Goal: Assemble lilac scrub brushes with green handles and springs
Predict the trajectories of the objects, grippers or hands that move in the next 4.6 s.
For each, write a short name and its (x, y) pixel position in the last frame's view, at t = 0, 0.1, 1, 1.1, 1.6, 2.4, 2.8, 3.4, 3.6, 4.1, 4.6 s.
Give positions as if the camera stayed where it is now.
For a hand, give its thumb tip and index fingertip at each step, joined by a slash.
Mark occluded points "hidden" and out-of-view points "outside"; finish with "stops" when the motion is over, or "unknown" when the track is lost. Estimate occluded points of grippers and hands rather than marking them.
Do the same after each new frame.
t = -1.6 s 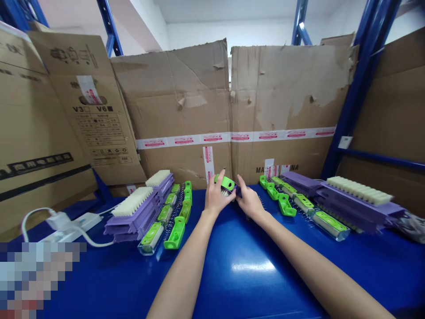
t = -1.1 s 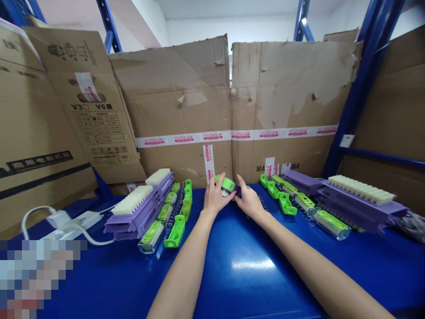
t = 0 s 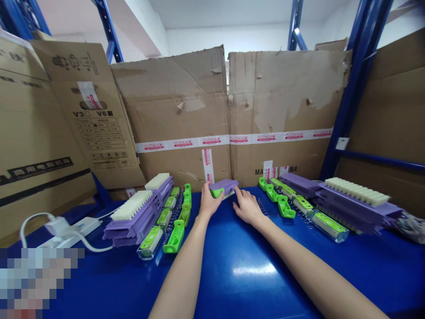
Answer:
flat green plastic plate: (329, 222) (329, 222) (329, 222) (329, 222) (329, 222) (325, 220) (293, 191) hidden hidden hidden (241, 186)
clear plastic soap box: (330, 230) (330, 230) (330, 230) (330, 230) (330, 230) (323, 226) (293, 198) hidden hidden hidden (245, 195)
left hand: (222, 192)/(212, 182) (225, 195)/(213, 183) (225, 199)/(222, 185) (223, 198)/(222, 184) (217, 196)/(220, 186) (221, 192)/(217, 187) (221, 192)/(216, 187) (220, 192)/(216, 187) (220, 193)/(216, 187) (220, 193)/(216, 187) (232, 197)/(226, 183)
right hand: (236, 202)/(234, 187) (236, 203)/(235, 188) (237, 199)/(239, 184) (238, 196)/(242, 183) (249, 187)/(249, 186) (323, 221)/(322, 215) (293, 190)/(292, 183) (245, 194)/(243, 191) (243, 195)/(243, 193) (245, 193)/(246, 192) (240, 186)/(239, 179)

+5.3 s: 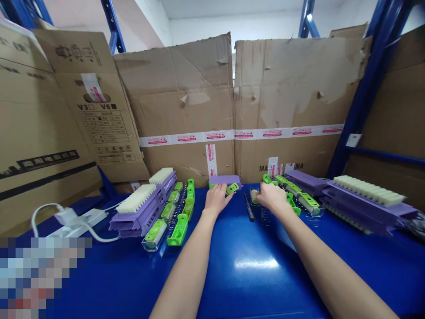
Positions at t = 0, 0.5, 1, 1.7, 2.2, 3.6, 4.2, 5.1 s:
flat green plastic plate: (232, 189) (227, 186) (222, 187) (224, 190) (229, 195) (230, 200) (228, 199) (231, 197)
metal coil spring: (267, 215) (268, 214) (249, 176) (238, 185) (236, 188) (238, 189) (240, 188) (242, 188)
left hand: (232, 193)/(226, 190) (223, 188)/(224, 188) (222, 187)/(222, 188) (227, 192)/(222, 182) (230, 193)/(226, 188) (231, 194)/(229, 189) stops
right hand: (261, 193)/(262, 191) (262, 212)/(257, 194) (245, 184)/(246, 181) (232, 187)/(236, 188) (233, 192)/(234, 187) (237, 197)/(234, 186) stops

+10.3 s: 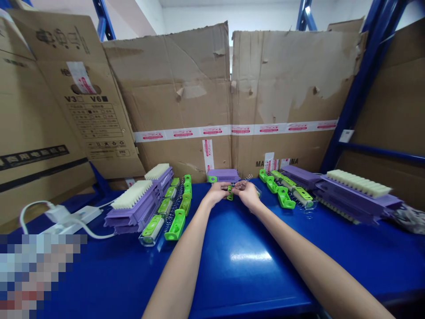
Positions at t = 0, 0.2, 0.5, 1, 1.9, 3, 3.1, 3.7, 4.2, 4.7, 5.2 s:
left hand: (232, 195)/(233, 184) (232, 195)/(233, 184) (232, 194)/(233, 184) (231, 195)/(233, 185) (234, 192)/(232, 186) (233, 194)/(232, 187) (233, 195)/(233, 187) (236, 200)/(239, 192) stops
right hand: (232, 190)/(235, 187) (232, 191)/(233, 187) (232, 190)/(235, 186) (230, 189)/(235, 186) (231, 190)/(235, 187) (231, 196)/(234, 193) (231, 196)/(234, 193) (231, 196)/(229, 187) (231, 198)/(233, 193) stops

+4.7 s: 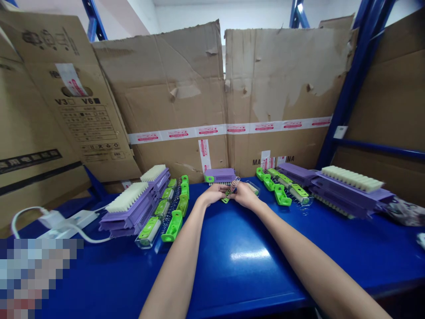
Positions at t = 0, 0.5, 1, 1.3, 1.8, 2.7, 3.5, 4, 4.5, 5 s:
lilac scrub brush with green end cap: (220, 175) (220, 175) (220, 175) (220, 175) (220, 175) (220, 175) (220, 175) (220, 179) (223, 184) (220, 180)
flat green plastic plate: (226, 196) (226, 194) (225, 192) (225, 191) (224, 191) (230, 187) (236, 180) (239, 180) (241, 176) (250, 167)
metal coil spring: (234, 185) (234, 189) (229, 182) (231, 183) (233, 180) (229, 182) (231, 167) (229, 164) (232, 167) (232, 165)
left hand: (226, 200)/(237, 190) (225, 200)/(236, 188) (224, 197)/(233, 186) (225, 196)/(232, 185) (225, 193)/(227, 182) (228, 189)/(229, 182) (212, 182)/(208, 178) (222, 190)/(223, 179) (237, 194)/(228, 180) (226, 186)/(215, 170)
right hand: (228, 197)/(229, 192) (227, 196)/(231, 195) (233, 196)/(229, 193) (226, 192)/(226, 187) (226, 186)/(226, 184) (226, 191)/(223, 182) (229, 180)/(228, 179) (230, 180)/(230, 181) (236, 176)/(236, 176) (245, 169)/(245, 175)

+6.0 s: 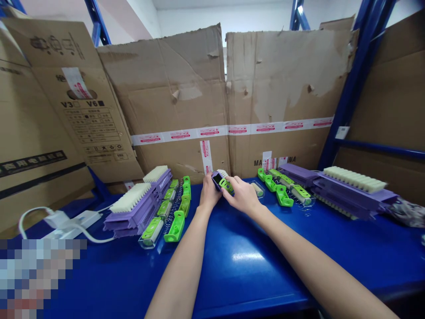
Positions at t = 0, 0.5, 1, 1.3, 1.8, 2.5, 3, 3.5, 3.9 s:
flat green plastic plate: (226, 184) (222, 186) (224, 184) (223, 183) (221, 182) (222, 184) (219, 181) (217, 179) (213, 180)
left hand: (222, 188)/(214, 173) (220, 187)/(216, 174) (221, 188)/(219, 174) (220, 188)/(218, 174) (223, 188)/(216, 173) (226, 187)/(216, 173) (218, 186)/(214, 173) (213, 184)/(213, 173) (220, 186)/(208, 173)
right hand: (224, 189)/(225, 181) (224, 191)/(226, 188) (225, 188)/(227, 184) (223, 187)/(226, 181) (223, 184)/(225, 182) (226, 181)/(224, 182) (222, 186)/(223, 187) (218, 192)/(216, 183) (223, 193)/(217, 187)

